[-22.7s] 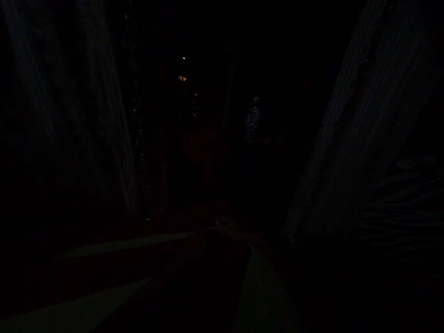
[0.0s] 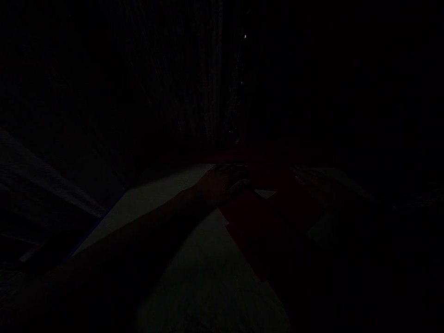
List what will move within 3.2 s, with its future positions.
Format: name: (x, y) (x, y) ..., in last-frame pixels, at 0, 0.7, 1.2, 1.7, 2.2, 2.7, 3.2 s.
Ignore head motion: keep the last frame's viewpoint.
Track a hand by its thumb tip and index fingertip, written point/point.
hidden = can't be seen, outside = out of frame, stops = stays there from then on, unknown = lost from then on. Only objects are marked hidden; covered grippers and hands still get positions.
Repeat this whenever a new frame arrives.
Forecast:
left hand: (247, 183)/(250, 175) (219, 160)/(218, 169) (222, 172)/(216, 179) (222, 175)/(214, 183) (225, 175)/(217, 182) (224, 175)/(218, 183) (226, 175)/(217, 188)

